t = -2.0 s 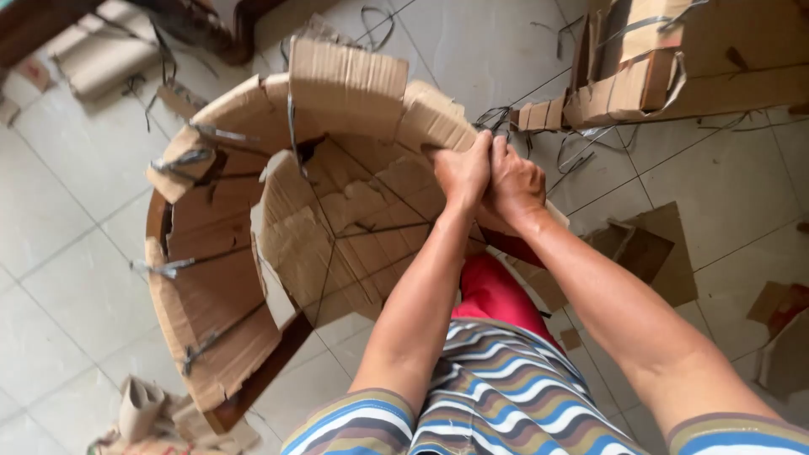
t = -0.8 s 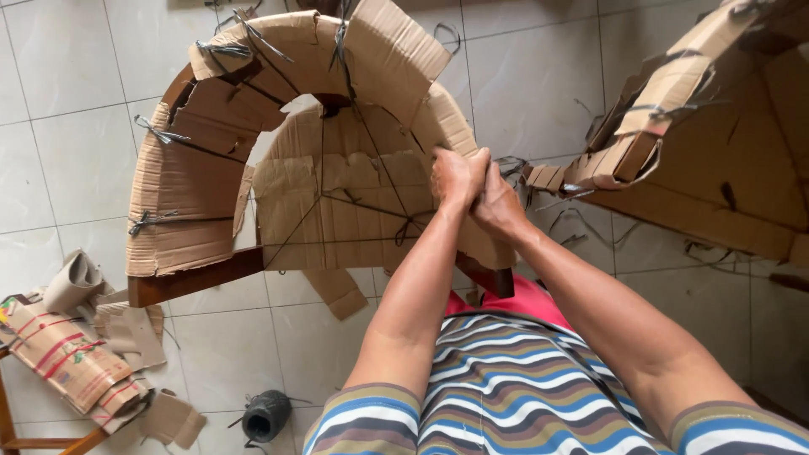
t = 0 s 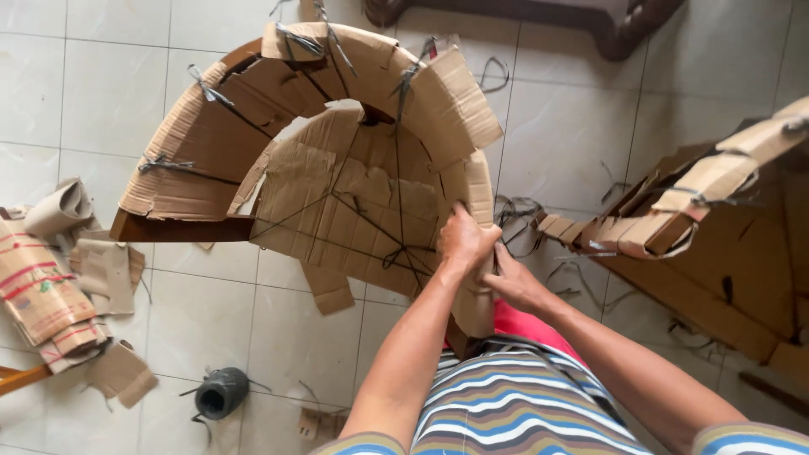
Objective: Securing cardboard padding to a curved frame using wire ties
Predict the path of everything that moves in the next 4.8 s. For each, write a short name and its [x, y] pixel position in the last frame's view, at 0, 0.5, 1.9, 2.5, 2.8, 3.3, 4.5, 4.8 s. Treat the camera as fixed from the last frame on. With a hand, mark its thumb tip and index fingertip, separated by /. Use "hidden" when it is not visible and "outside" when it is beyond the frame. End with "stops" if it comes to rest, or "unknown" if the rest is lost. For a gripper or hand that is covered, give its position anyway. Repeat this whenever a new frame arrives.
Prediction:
brown cardboard padding sheet: [468, 272] [455, 243] [442, 227] [452, 227] [452, 225] [458, 217] [453, 207] [461, 219]
left hand: [494, 228]/[465, 214] [485, 226]/[463, 209] [478, 122]/[439, 128] [468, 122]/[442, 131] [472, 126]/[445, 125] [474, 130]/[440, 128] [467, 96]/[435, 123] [473, 125]/[440, 130]
right hand: [477, 279]/[479, 244] [445, 153]/[450, 94] [438, 119]/[477, 118] [442, 127]/[477, 128] [429, 120]/[450, 122] [454, 24]/[454, 36] outside outside

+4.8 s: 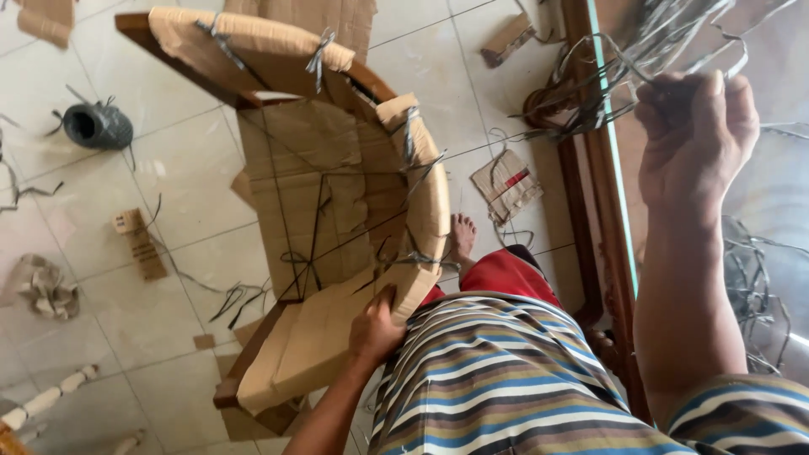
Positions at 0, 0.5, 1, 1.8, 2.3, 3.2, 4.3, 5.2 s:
brown cardboard padding sheet: [322, 339] [329, 334] [318, 343] [317, 347] [326, 341] [385, 324] [385, 324] [324, 337]
gray plastic tie strip: [657, 78] [441, 278] [426, 297] [429, 309] [437, 305] [424, 303] [401, 310] [424, 298]
left hand: [399, 320]/[389, 288] [403, 320]/[388, 287] [395, 320]/[390, 284] [391, 290]/[399, 280] [408, 254]/[413, 250] [487, 233]/[473, 245] [427, 224]/[433, 233] [420, 303]/[402, 272]
right hand: [708, 74]/[699, 92] [432, 295]/[431, 302] [413, 321]/[410, 320] [474, 311]/[467, 315] [464, 314]/[458, 317] [455, 302]/[447, 304] [436, 268]/[434, 271] [439, 300]/[434, 311]

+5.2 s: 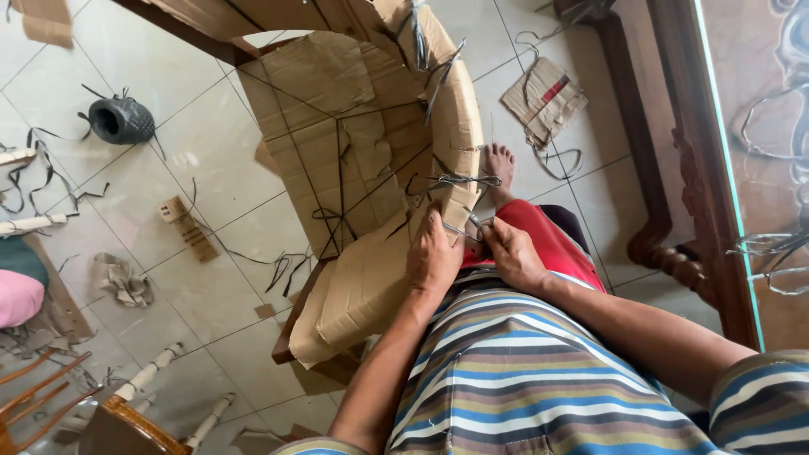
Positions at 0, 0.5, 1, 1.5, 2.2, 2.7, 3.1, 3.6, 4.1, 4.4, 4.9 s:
brown cardboard padding sheet: [367, 284] [358, 295] [345, 307] stops
gray plastic tie strip: [465, 227] [448, 216] [452, 227] [444, 232] [451, 228] [447, 228] [446, 227] [430, 232] [451, 231] [451, 238] [441, 240]
left hand: [462, 234]/[437, 203] [453, 232]/[451, 229] [431, 219]/[431, 220] [456, 223]/[451, 224] [456, 227]/[451, 226] [461, 243]/[451, 240] [424, 229]/[427, 239] [429, 207]/[438, 217] [432, 219]/[438, 235] [450, 230]/[450, 226] [430, 226]/[440, 221]
right hand: [483, 227]/[479, 240] [463, 221]/[465, 235] [477, 249]/[477, 239] [455, 252]/[451, 250] [461, 224]/[464, 224] [457, 221]/[461, 238] [468, 233]/[471, 227] [420, 247]/[428, 255] [475, 212]/[477, 232] [469, 228]/[467, 247] [460, 234]/[456, 251]

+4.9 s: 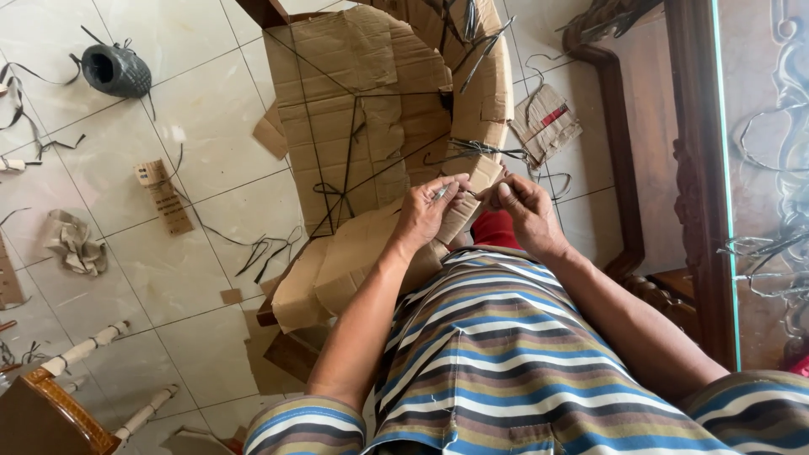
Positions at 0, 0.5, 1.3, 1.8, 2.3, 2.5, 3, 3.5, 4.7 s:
left hand: [459, 182]/[467, 179] [475, 186]/[467, 180] [471, 182]/[477, 192] [470, 195]/[455, 173] [462, 197]/[448, 175] [461, 195]/[455, 184] [456, 200]/[455, 205] [462, 200]/[464, 199] [421, 265]/[401, 243]
right hand: [495, 183]/[487, 202] [490, 192]/[487, 209] [477, 191]/[473, 178] [474, 190]/[475, 184] [471, 201]/[471, 193] [472, 198]/[466, 193] [469, 193]/[465, 188] [466, 196]/[465, 192] [563, 144]/[547, 138]

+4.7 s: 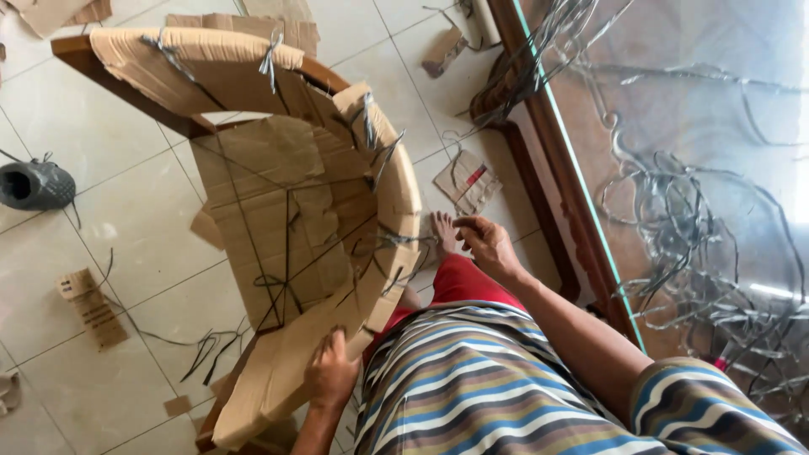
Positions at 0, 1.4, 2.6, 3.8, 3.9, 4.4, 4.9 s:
brown cardboard padding sheet: [297, 360] [296, 354] [284, 371] [279, 360] [276, 358] [306, 377] [320, 379]
gray plastic tie strip: hidden [517, 58] [341, 325] [314, 334] [309, 331] [323, 354] [335, 378]
left hand: [365, 352]/[342, 335] [358, 346]/[340, 326] [358, 379]/[336, 319] [306, 351]/[318, 336] [297, 344]/[309, 332] [321, 337]/[326, 329] [362, 300]/[345, 315]
right hand: [465, 231]/[453, 225] [485, 120]/[471, 132] [349, 339]/[346, 330] [317, 370]/[325, 362] [310, 373]/[317, 362] [337, 386]/[334, 354] [357, 394]/[357, 381]

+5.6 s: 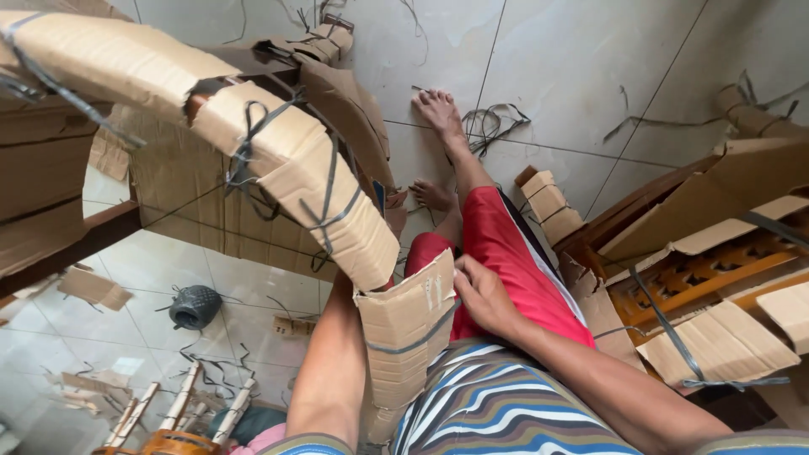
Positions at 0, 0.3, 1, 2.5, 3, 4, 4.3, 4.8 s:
brown cardboard padding sheet: [404, 341] [404, 341] [404, 341] [385, 336] [369, 346] [368, 361] [382, 358] [368, 370]
gray plastic tie strip: [411, 344] [401, 353] [398, 280] [427, 295] [426, 318] [371, 373] [363, 363] [355, 379]
left hand: [384, 209]/[392, 210] [367, 223]/[373, 219] [370, 222]/[374, 205] [414, 343]/[415, 344] [418, 341]/[401, 352] [349, 361]/[344, 328] [371, 369]/[345, 328] [344, 373]/[357, 361]
right hand: [453, 270]/[446, 275] [422, 262]/[423, 249] [386, 251]/[385, 267] [427, 275]/[416, 284] [413, 298]/[422, 316] [378, 371]/[392, 368] [376, 366]/[382, 365] [364, 383]/[371, 386]

